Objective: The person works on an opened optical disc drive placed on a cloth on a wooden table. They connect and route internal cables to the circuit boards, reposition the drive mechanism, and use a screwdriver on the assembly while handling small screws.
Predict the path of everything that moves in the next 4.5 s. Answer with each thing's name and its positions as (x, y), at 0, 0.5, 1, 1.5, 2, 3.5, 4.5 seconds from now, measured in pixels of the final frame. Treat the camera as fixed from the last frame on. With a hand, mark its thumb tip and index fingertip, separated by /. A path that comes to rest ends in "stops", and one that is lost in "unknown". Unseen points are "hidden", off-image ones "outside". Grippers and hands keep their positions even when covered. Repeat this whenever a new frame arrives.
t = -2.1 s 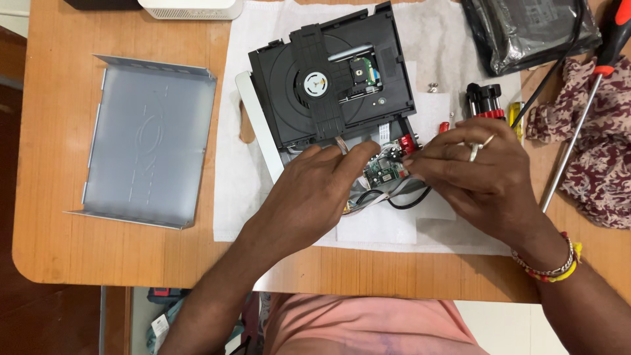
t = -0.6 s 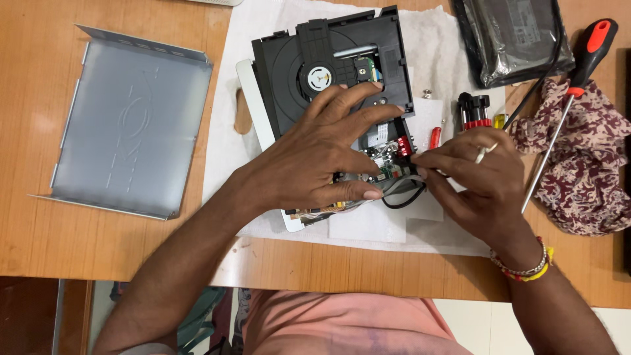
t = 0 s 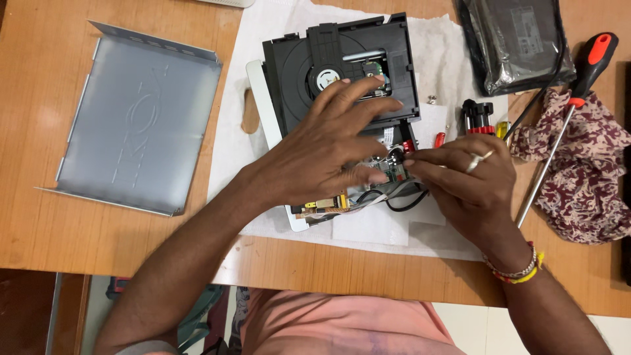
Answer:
small red screwdriver: (440, 141) (440, 141) (440, 141) (440, 141) (440, 141) (341, 100) (381, 152)
small black cleaning brush: (402, 159) (423, 167) (429, 169) (429, 171) hidden hidden hidden
left hand: (384, 182)/(376, 163) (374, 151)/(421, 108) (384, 161)/(436, 91) (378, 137)/(436, 87) (390, 141)/(409, 103) (344, 108)/(343, 87) (380, 172)/(386, 155)
right hand: (418, 171)/(413, 167) (433, 169)/(433, 166) (444, 172)/(440, 168) (435, 176)/(437, 172) (455, 159)/(434, 149) (414, 170)/(410, 159) (417, 175)/(398, 148)

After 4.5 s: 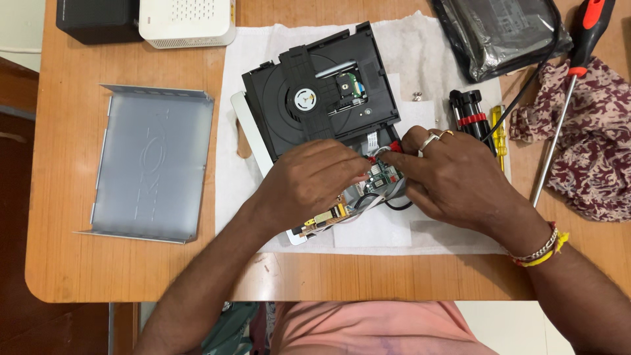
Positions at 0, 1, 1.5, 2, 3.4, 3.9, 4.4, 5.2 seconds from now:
small black cleaning brush: hidden hidden (389, 162) (386, 162) (388, 162) (390, 169) (380, 173) (396, 174)
right hand: (408, 180)/(386, 155) (426, 162)/(410, 154) (399, 176)/(396, 175) (400, 176)/(396, 175) (402, 168)/(395, 159) (402, 180)/(391, 169) (399, 184)/(387, 178) (401, 179)/(395, 171)

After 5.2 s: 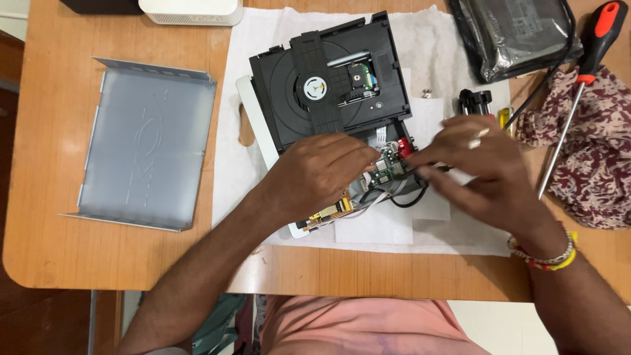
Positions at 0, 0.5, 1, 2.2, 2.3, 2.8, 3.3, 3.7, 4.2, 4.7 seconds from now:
small red screwdriver: hidden hidden hidden (326, 118) (325, 118) (327, 121) (337, 132) (334, 131) (326, 126) (333, 128)
small black cleaning brush: (408, 167) (406, 166) (403, 164) hidden hidden (392, 160) (392, 168) (375, 183) (359, 187) (393, 182)
left hand: (365, 169)/(369, 154) (367, 168)/(366, 156) (363, 171)/(369, 160) (330, 124)/(317, 113) (330, 123)/(315, 112) (331, 126)/(320, 115) (342, 139)/(332, 126) (340, 136)/(328, 124) (335, 132)/(323, 122) (340, 135)/(328, 125)
right hand: (413, 172)/(408, 163) (413, 168)/(408, 164) (415, 166)/(407, 162) (383, 154)/(376, 142) (376, 149)/(368, 138) (402, 156)/(394, 149) (402, 170)/(393, 162) (393, 185)/(382, 176) (382, 187)/(363, 182) (405, 183)/(396, 174)

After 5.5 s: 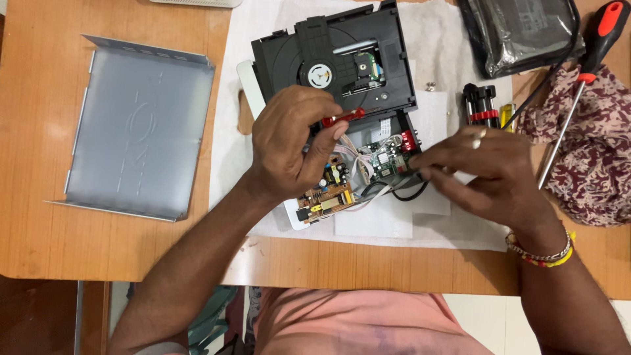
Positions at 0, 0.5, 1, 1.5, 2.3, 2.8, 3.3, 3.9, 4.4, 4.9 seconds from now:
small black cleaning brush: (412, 170) (410, 166) (417, 161) (410, 152) (415, 127) (394, 124) (440, 141) (404, 157) (409, 156) (400, 166)
left hand: (346, 122)/(333, 111) (346, 120)/(334, 110) (344, 122)/(333, 112) (344, 121)/(331, 110) (348, 127)/(335, 117) (349, 131)/(335, 120) (351, 133)/(338, 121) (351, 130)/(338, 121) (352, 133)/(337, 122) (355, 134)/(341, 122)
right hand: (422, 167)/(412, 163) (427, 165)/(418, 156) (429, 160)/(420, 149) (426, 161)/(419, 160) (424, 122)/(418, 114) (406, 125)/(398, 115) (450, 121)/(445, 114) (420, 160)/(410, 154) (417, 156)/(413, 152) (411, 167)/(400, 156)

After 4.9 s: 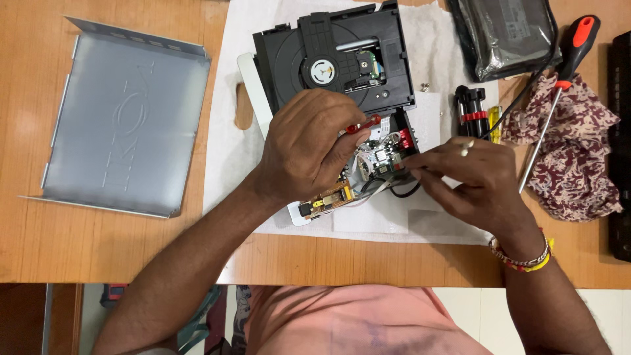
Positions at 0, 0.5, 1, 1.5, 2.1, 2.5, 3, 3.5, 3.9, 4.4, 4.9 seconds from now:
small red screwdriver: (361, 125) (360, 127) (360, 126) (360, 127) (358, 128) (358, 126) (376, 129) (410, 127) (436, 125) (468, 123) (468, 123)
small black cleaning brush: (405, 167) (392, 166) (398, 165) (387, 162) (397, 155) (397, 150) (486, 148) (552, 110) (552, 113) (507, 123) (502, 123)
grey-white ribbon cable with white connector: (378, 188) (378, 188) (378, 188) (378, 188) (378, 188) (378, 188) (378, 188) (378, 188) (378, 188) (378, 188) (409, 180)
left hand: (371, 134)/(359, 121) (369, 136)/(357, 124) (370, 135)/(357, 123) (369, 135)/(357, 123) (365, 135)/(353, 124) (365, 134)/(353, 123) (374, 139)/(365, 127) (437, 154)/(433, 155) (448, 167)/(445, 167) (474, 277)/(478, 277) (427, 183)/(427, 178)
right hand: (415, 168)/(406, 157) (408, 170)/(399, 160) (406, 167)/(398, 157) (402, 167)/(394, 158) (407, 159)/(402, 150) (400, 159)/(397, 152) (476, 137)/(474, 125) (541, 103)/(544, 95) (530, 108)/(535, 99) (491, 119)/(494, 110) (488, 111)/(498, 94)

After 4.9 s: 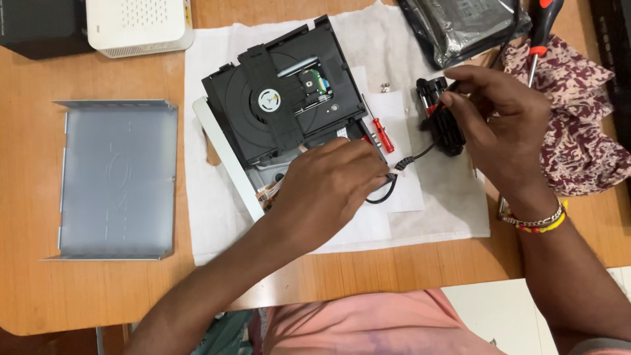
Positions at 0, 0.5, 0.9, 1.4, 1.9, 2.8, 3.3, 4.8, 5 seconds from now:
small black cleaning brush: (442, 106) (415, 121) (407, 114) (404, 113) (404, 113) (405, 110) (399, 109) (440, 158) (446, 153)
grey-white ribbon cable with white connector: (388, 177) (390, 174) (392, 171) (394, 168) (380, 165) (357, 180) (376, 166) (391, 167) hidden
left hand: (381, 183)/(381, 177) (384, 174)/(384, 172) (382, 167)/(388, 167) (390, 173)/(387, 168) (378, 170)/(380, 164) (373, 161)/(371, 158) (374, 171)/(376, 164) (393, 174)/(386, 171) (394, 172)/(386, 167)
right hand: (445, 93)/(449, 73) (411, 109)/(405, 92) (408, 117)/(410, 110) (410, 137)/(431, 142) (397, 163)/(396, 142) (419, 121)/(408, 118) (400, 125)/(400, 123) (433, 161)/(446, 152) (437, 156)/(451, 145)

